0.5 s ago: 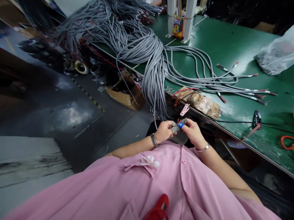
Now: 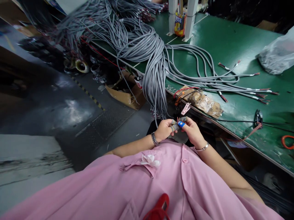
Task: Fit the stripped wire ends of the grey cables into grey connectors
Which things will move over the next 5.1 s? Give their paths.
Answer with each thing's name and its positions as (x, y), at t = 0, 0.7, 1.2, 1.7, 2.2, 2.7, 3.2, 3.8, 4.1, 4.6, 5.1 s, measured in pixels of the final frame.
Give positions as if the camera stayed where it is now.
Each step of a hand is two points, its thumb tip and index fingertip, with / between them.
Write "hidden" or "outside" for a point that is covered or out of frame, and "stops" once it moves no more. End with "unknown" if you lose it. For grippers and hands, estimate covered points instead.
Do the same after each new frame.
grey cable with stripped wire ends: (177, 126) (177, 126) (176, 125) (175, 123) (174, 122) (174, 121) (172, 121) (173, 123) (172, 121) (174, 121) (179, 121)
left hand: (180, 127)/(177, 128) (179, 126)/(176, 129) (178, 125)/(176, 128) (175, 123)/(174, 125) (174, 122)/(173, 123) (173, 121)/(172, 123) (171, 120)/(171, 122) (174, 122)/(172, 125) (173, 121)/(171, 123) (174, 119)/(172, 122) (180, 120)/(177, 121)
right hand: (179, 123)/(180, 122) (180, 122)/(180, 123) (180, 122)/(180, 123) (188, 116)/(185, 119) (179, 122)/(179, 123) (179, 124)/(180, 124) (177, 125)/(178, 126) (177, 122)/(179, 123) (177, 123)/(179, 124) (193, 108)/(185, 114) (194, 105)/(185, 110)

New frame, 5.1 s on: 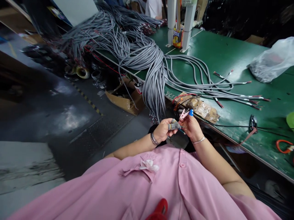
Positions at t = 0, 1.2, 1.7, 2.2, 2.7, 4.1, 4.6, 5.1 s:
right hand: (192, 111)/(183, 115) (188, 111)/(184, 114) (194, 110)/(184, 114) (190, 111)/(184, 114) (195, 111)/(184, 116) (185, 120)/(180, 123) (183, 122)/(184, 125) (193, 111)/(186, 117)

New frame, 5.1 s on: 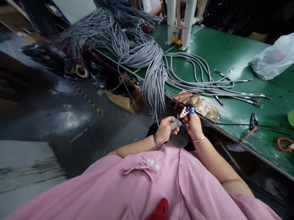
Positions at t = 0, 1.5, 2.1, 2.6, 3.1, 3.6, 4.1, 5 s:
grey cable with stripped wire ends: (179, 123) (175, 126) (176, 128) (175, 127) (172, 124) stops
left hand: (181, 123)/(177, 125) (176, 125)/(174, 127) (178, 128)/(175, 130) (177, 128)/(175, 129) (172, 122)/(172, 125) (171, 122)/(171, 122) (174, 123)/(172, 127) (172, 123)/(170, 125)
right hand: (193, 109)/(186, 116) (193, 114)/(183, 119) (179, 122)/(179, 123) (176, 123)/(176, 123) (176, 122)/(177, 123) (176, 122)/(178, 124) (176, 121)/(176, 124) (191, 117)/(184, 123)

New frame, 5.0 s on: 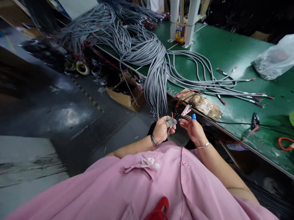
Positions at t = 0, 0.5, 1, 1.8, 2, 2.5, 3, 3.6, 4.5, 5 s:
right hand: (193, 115)/(186, 121) (193, 109)/(186, 113) (194, 107)/(186, 111) (191, 107)/(185, 111) (191, 106)/(186, 110) (192, 108)/(186, 111) (192, 107)/(186, 109) (191, 109)/(185, 111) (194, 107)/(187, 111) (183, 123)/(182, 123)

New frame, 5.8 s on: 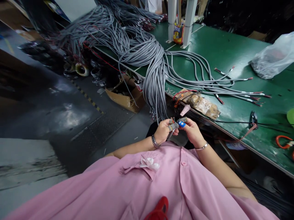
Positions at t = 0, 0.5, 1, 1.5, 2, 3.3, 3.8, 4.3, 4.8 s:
grey cable with stripped wire ends: (176, 125) (177, 119) (177, 119) (176, 121) (177, 119) (177, 126) (176, 120) stops
left hand: (178, 124)/(176, 126) (178, 118)/(176, 120) (179, 119)/(177, 120) (177, 120)/(175, 122) (179, 117)/(176, 120) (180, 126)/(178, 127) (178, 119)/(175, 122) (181, 119)/(178, 122) (178, 120)/(175, 122)
right hand: (180, 124)/(180, 123) (188, 109)/(184, 113) (190, 105)/(185, 109) (193, 107)/(185, 112) (189, 107)/(184, 110) (181, 123)/(180, 123) (190, 110)/(184, 113) (191, 106)/(186, 111) (193, 107)/(184, 112)

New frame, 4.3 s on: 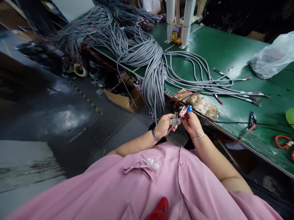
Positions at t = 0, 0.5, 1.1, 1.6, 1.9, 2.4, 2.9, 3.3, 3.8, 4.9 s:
grey cable with stripped wire ends: (177, 121) (175, 122) (176, 120) (177, 120) (175, 121) (168, 132) hidden hidden hidden hidden
bunch of grey cables: (207, 88) (207, 88) (207, 88) (207, 88) (207, 88) (207, 88) (207, 88) (206, 88) (208, 88) (214, 123)
left hand: (180, 120)/(177, 122) (177, 121)/(174, 123) (179, 118)/(176, 121) (179, 119)/(175, 121) (176, 120)/(173, 122) (171, 130)/(172, 128) (183, 92)/(185, 85) (206, 94)/(204, 82) (206, 92)/(210, 86) (223, 135)/(230, 135)
right hand: (190, 106)/(184, 111) (192, 107)/(183, 112) (191, 107)/(183, 111) (190, 105)/(184, 109) (195, 109)/(182, 112) (195, 128)/(191, 124) (230, 112)/(226, 109) (235, 112)/(229, 109) (234, 112)/(229, 110) unknown

